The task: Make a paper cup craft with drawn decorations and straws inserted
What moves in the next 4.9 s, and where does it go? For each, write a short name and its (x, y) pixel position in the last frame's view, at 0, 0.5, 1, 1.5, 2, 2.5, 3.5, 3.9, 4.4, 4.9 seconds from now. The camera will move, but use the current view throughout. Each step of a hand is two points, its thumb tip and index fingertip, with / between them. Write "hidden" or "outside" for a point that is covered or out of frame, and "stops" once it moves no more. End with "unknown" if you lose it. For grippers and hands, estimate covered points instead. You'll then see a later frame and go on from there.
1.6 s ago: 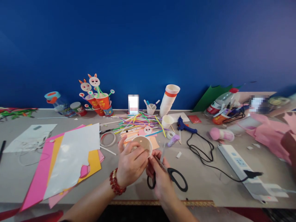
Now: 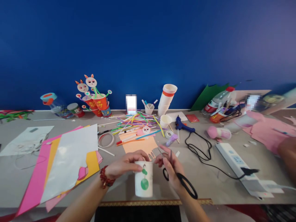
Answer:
white paper cup with green print: (144, 179) (145, 179) (140, 177) (136, 175) (134, 166) (123, 161) (133, 164) (134, 164) (135, 165) (137, 170)
black-handled scissors: (175, 174) (165, 172) (166, 173) (161, 176) (162, 171) (158, 155) (154, 155) (158, 161) stops
left hand: (144, 168)/(143, 170) (139, 166)/(140, 166) (135, 160)/(139, 161) unknown
right hand: (164, 158)/(160, 146) (156, 165)/(154, 148) (151, 165)/(150, 161) (146, 179)/(149, 179) (143, 169)/(145, 169) (145, 154)/(147, 154) (153, 166)/(151, 159) (161, 167)/(164, 163) (164, 165)/(166, 161) (165, 160)/(166, 158)

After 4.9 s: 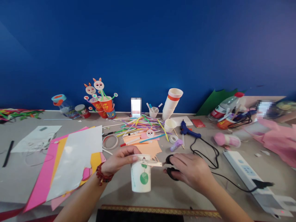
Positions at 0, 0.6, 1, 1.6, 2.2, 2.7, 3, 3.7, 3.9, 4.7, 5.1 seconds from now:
white paper cup with green print: (141, 174) (141, 175) (141, 171) (146, 163) (135, 164) (129, 161) (142, 157) (142, 163) (144, 165) (144, 164) (146, 163)
black-handled scissors: (164, 165) (163, 165) (171, 158) (172, 171) (173, 169) (171, 172) (183, 177) stops
left hand: (138, 157)/(138, 160) (139, 156)/(139, 162) (137, 155)/(139, 159) (137, 157)/(139, 158) (130, 150)/(129, 153) (130, 145)/(133, 145) (138, 148)/(142, 146) (143, 157)/(146, 148) (144, 156)/(146, 149) (145, 153)/(143, 155) (146, 153)/(143, 155)
right hand: (169, 166)/(171, 164) (166, 164)/(171, 163) (168, 161)/(175, 163) (176, 176)/(178, 175) (178, 173)/(179, 174) (177, 178)/(176, 172) (155, 156)/(151, 150) (151, 155)/(149, 157) (151, 154)/(149, 155) (149, 152)/(149, 154) (150, 151)/(150, 153)

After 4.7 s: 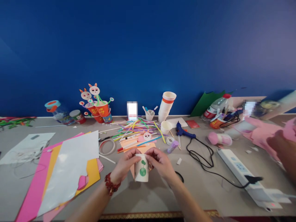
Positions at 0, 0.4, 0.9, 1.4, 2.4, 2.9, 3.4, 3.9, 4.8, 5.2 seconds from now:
white paper cup with green print: (142, 168) (143, 166) (144, 159) (145, 164) (143, 175) (141, 167) (143, 179) (141, 178) (145, 183) (144, 183)
black-handled scissors: (178, 176) (178, 176) (178, 176) (178, 176) (178, 176) (172, 173) (175, 171) stops
left hand: (143, 157)/(141, 158) (143, 156)/(141, 158) (142, 169)/(145, 160) (137, 171)/(142, 170) (143, 165)/(142, 167) (137, 157)/(137, 160) (142, 170)/(142, 172) (140, 175)/(144, 174) (144, 174)/(144, 176) (144, 174)/(144, 175)
right hand: (146, 155)/(146, 157) (148, 154)/(148, 156) (151, 172)/(149, 171) (155, 175)/(151, 172) (149, 167)/(148, 165) (176, 177)/(170, 170) (156, 176)/(152, 167) (148, 175)/(148, 178) (151, 177)/(150, 179) (151, 177)/(151, 179)

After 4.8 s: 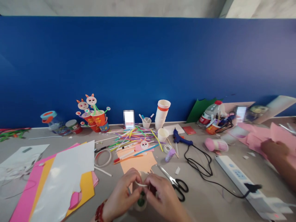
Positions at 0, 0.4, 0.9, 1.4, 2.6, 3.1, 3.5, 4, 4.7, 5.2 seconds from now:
white paper cup with green print: (141, 197) (141, 197) (142, 194) (141, 192) (134, 176) (134, 174) (135, 174) (139, 173) (139, 171) (136, 173)
black-handled scissors: (173, 182) (173, 182) (173, 182) (173, 182) (174, 183) (177, 199) (164, 204) (160, 188) (161, 191) (160, 198)
left hand: (140, 187)/(140, 189) (140, 186)/(140, 188) (142, 184)/(141, 185) (141, 178)/(138, 182) (129, 165)/(128, 168) (127, 164)/(127, 166) (131, 165)/(131, 168) (136, 168)/(136, 170) (138, 170)/(138, 171) (136, 171)/(138, 172)
right hand: (147, 189)/(147, 192) (147, 189)/(147, 192) (148, 187)/(146, 188) (145, 181)/(144, 180) (187, 192)/(171, 181) (182, 206)/(173, 197) (161, 204)/(157, 196) (155, 183)/(149, 170) (149, 182)/(146, 182) (151, 184)/(142, 185)

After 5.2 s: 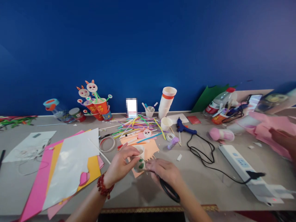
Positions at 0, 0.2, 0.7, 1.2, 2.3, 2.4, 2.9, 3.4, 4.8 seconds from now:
white paper cup with green print: (139, 159) (138, 155) (138, 153) (138, 157) (148, 142) (145, 142) (144, 143) (140, 143) (135, 152)
black-handled scissors: (163, 182) (163, 176) (161, 165) (161, 171) (160, 170) (160, 173) (162, 168) (162, 170) (163, 165)
left hand: (139, 157)/(141, 158) (139, 156)/(142, 158) (139, 155)/(142, 154) (139, 156)/(143, 156) (140, 155)/(141, 155) (140, 155)/(141, 156) (139, 154)/(141, 154) (142, 156)/(141, 155) (137, 157)/(136, 144)
right hand: (153, 169)/(145, 170) (152, 168)/(146, 169) (153, 160)/(150, 162) (151, 165)/(145, 168) (151, 161)/(147, 162) (150, 162)/(145, 163) (151, 160)/(147, 161) (151, 160)/(149, 161) (151, 160)/(149, 165)

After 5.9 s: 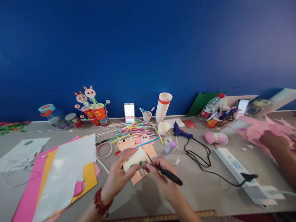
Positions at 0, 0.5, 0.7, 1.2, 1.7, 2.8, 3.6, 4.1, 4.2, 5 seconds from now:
white paper cup with green print: (135, 160) (134, 162) (134, 163) (136, 162) (136, 169) (138, 166) (143, 164) (141, 171) (141, 172) (142, 177)
black-handled scissors: (161, 171) (158, 180) (156, 185) (161, 180) (160, 185) (164, 171) (158, 185) (157, 188) stops
left hand: (137, 163)/(138, 150) (137, 164)/(139, 152) (137, 166)/(140, 153) (138, 165)/(141, 152) (138, 170)/(142, 159) (140, 170)/(139, 151) (139, 165)/(141, 167) (140, 165)/(139, 169) (139, 165)/(139, 170) (142, 168)/(141, 172)
right hand: (150, 165)/(151, 171) (148, 171)/(146, 175) (146, 175)/(145, 180) (151, 172)/(150, 178) (149, 181)/(148, 186) (152, 166)/(151, 173) (150, 173)/(145, 173) (148, 174)/(144, 174) (148, 174)/(144, 174) (149, 177)/(145, 175)

